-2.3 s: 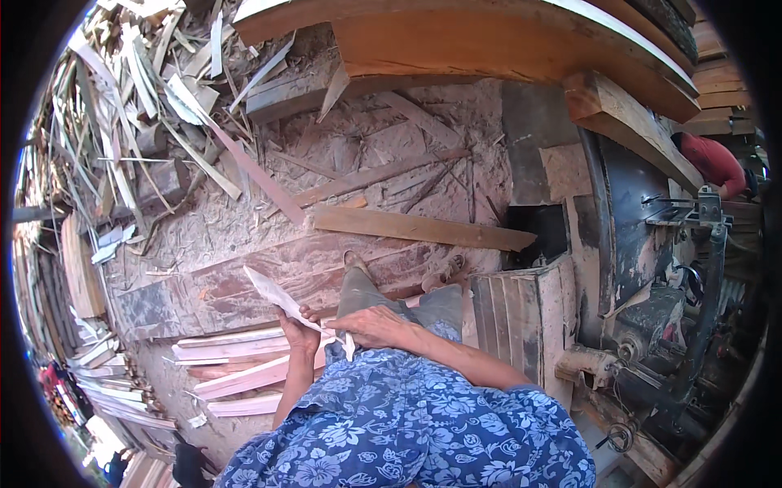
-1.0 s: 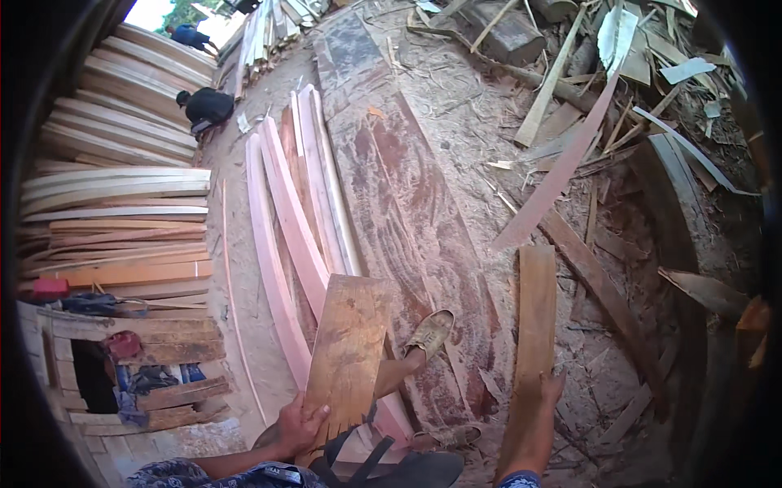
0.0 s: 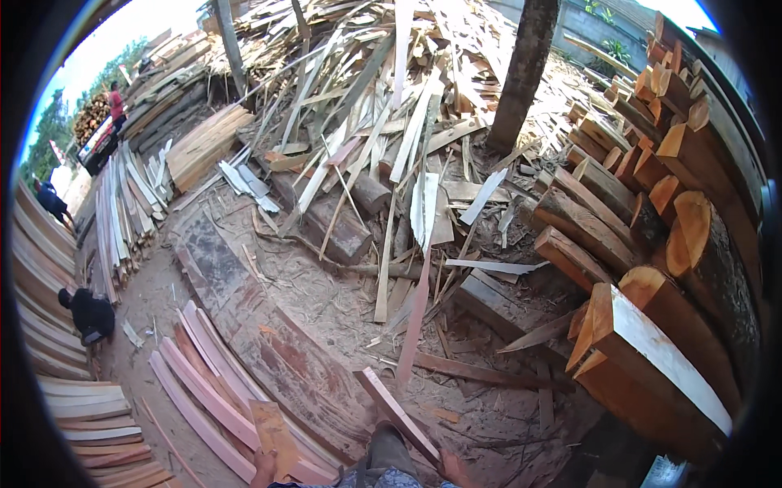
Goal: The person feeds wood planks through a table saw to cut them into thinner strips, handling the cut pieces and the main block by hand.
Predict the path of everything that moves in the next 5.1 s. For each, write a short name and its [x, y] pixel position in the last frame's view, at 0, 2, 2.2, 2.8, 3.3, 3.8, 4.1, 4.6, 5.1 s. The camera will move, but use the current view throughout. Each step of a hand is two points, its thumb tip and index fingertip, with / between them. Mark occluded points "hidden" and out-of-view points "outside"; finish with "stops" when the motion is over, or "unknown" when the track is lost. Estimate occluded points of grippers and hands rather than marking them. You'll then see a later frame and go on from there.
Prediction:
narrow brown plank: [401, 416] [493, 151] stops
left hand: [276, 450]/[273, 448] [428, 408]/[417, 402] [552, 420]/[544, 413] [548, 451]/[536, 441] [571, 463]/[558, 455] [538, 464]/[525, 454] [549, 467]/[536, 457] [571, 477]/[556, 471] [596, 485]/[579, 481]
right hand: [438, 465]/[444, 453] outside outside unknown

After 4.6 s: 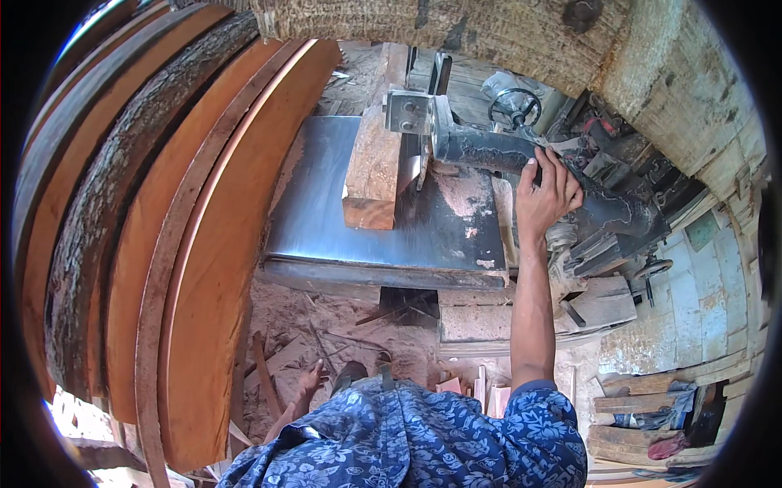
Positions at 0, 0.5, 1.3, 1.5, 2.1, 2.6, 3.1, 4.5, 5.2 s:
thick rough wood beam: [376, 152] [376, 152] [364, 205] [368, 215] [363, 272] [359, 334] [358, 390] outside outside
left hand: [320, 361]/[323, 368] [317, 331]/[325, 337] [316, 288]/[326, 302] [317, 301]/[330, 315] [316, 343]/[326, 346] [322, 381]/[320, 366] [324, 407]/[324, 393] [322, 479]/[327, 472] outside
right hand: [538, 161]/[541, 151] [544, 163]/[547, 155] [536, 165]/[542, 153] [529, 176]/[539, 159] [394, 326]/[398, 322] [390, 377]/[384, 370] [390, 406]/[387, 394] outside/[385, 483] outside

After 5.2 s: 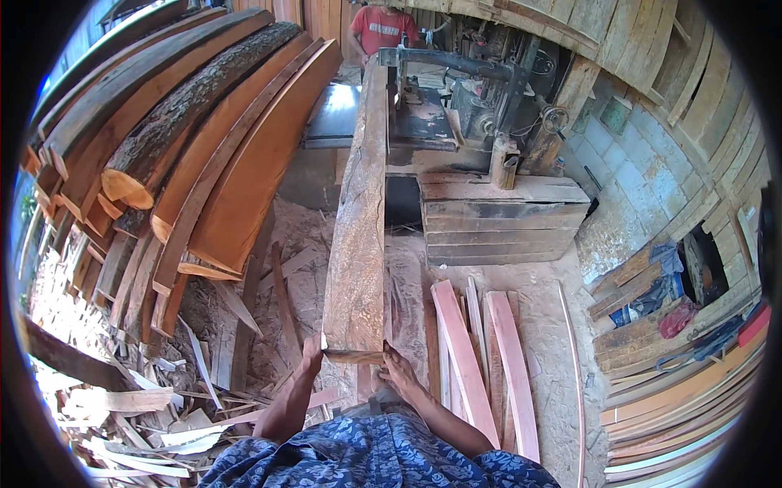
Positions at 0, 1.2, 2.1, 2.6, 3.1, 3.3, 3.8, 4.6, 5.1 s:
thick rough wood beam: [362, 220] [353, 278] [348, 346] [357, 388] [352, 406] [348, 426] [352, 435] [355, 301] [346, 209]
left hand: [325, 345]/[328, 332] [320, 409]/[318, 391] [324, 460]/[317, 445] [334, 487]/[329, 477] outside/[319, 487] outside outside [308, 395]/[330, 393] [279, 277]/[297, 280]
right hand: [385, 350]/[386, 342] [384, 428]/[383, 413] [381, 483]/[381, 465] outside outside outside outside [381, 433]/[383, 418] [398, 322]/[399, 313]

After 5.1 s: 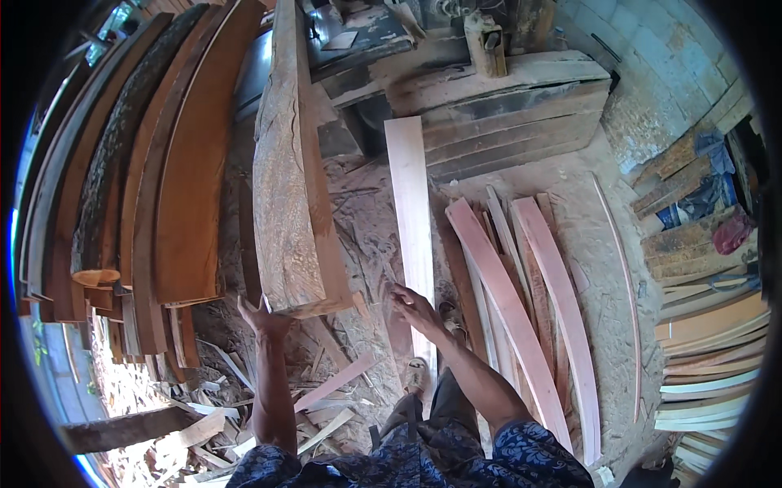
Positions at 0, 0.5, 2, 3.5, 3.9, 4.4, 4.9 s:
thick rough wood beam: [291, 177] [291, 148] hidden outside stops
pale thin sawn board: [414, 238] [415, 219] hidden hidden hidden hidden hidden
small pale wood scrap: hidden hidden hidden [363, 63] [390, 209] hidden hidden
left hand: [241, 295]/[268, 282] [291, 266]/[291, 255] outside [306, 299]/[310, 302] [360, 340]/[363, 341] [350, 330]/[354, 331] [358, 300]/[360, 304]
right hand: [394, 299]/[396, 283] [417, 216]/[423, 222] outside [376, 76]/[367, 63] [390, 223]/[398, 213] [392, 284]/[386, 274] [476, 261]/[479, 262]

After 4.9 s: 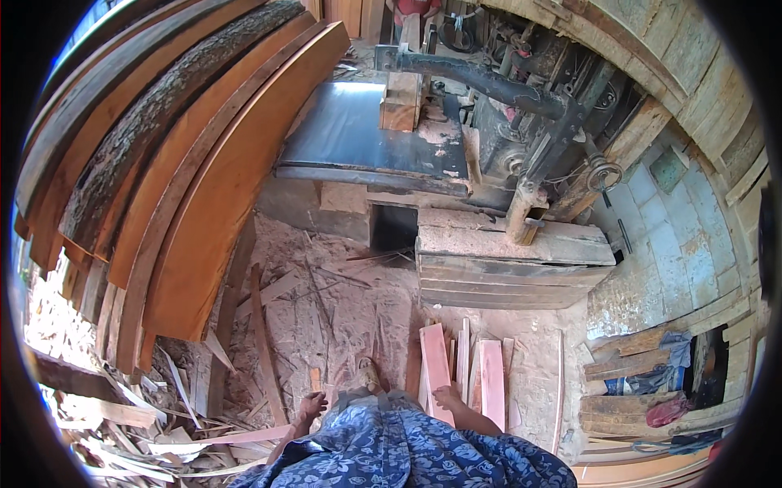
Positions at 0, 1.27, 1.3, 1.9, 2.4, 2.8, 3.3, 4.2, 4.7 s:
thick rough wood beam: [402, 91] [402, 91] [402, 91] [392, 145] [394, 161] [386, 179] [376, 217] [367, 306] [354, 376]
long thin wood strip: hidden [373, 143] [373, 143] [369, 147] [369, 163] [361, 183] [351, 216] [339, 304] [326, 375]
left hand: [324, 394]/[323, 395] [337, 210]/[334, 221] [337, 197]/[335, 210] [345, 186]/[354, 202] [342, 222]/[351, 230] [332, 259]/[341, 259] [328, 315]/[334, 307] [315, 415]/[317, 401] [307, 465]/[322, 455]
right hand: [432, 393]/[434, 393] [423, 278]/[423, 280] [424, 277]/[423, 279] [419, 289]/[422, 289] [412, 287]/[412, 287] [410, 261]/[406, 269] [387, 324]/[389, 315] [376, 438]/[383, 414] outside/[374, 468]

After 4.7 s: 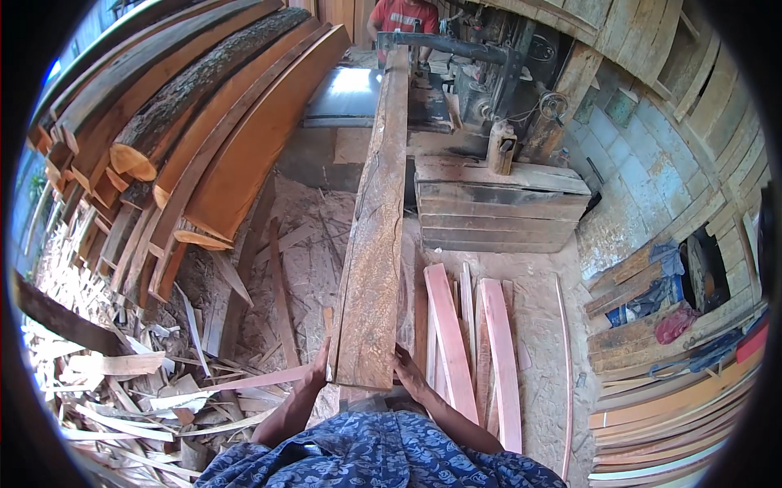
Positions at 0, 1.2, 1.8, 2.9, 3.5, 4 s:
thick rough wood beam: [376, 232] [362, 391] [364, 457] outside [306, 368] [338, 173]
long thin wood strip: [353, 232] [337, 352] [339, 401] [297, 436] [301, 311] [306, 281]
left hand: [326, 345]/[342, 338] [322, 444]/[346, 441] [328, 482]/[352, 476] outside [298, 420]/[316, 428] [282, 447]/[303, 461]
right hand: [389, 358]/[394, 340] [380, 479]/[389, 454] outside/[393, 485] outside [341, 463]/[348, 445] [386, 249]/[384, 244]

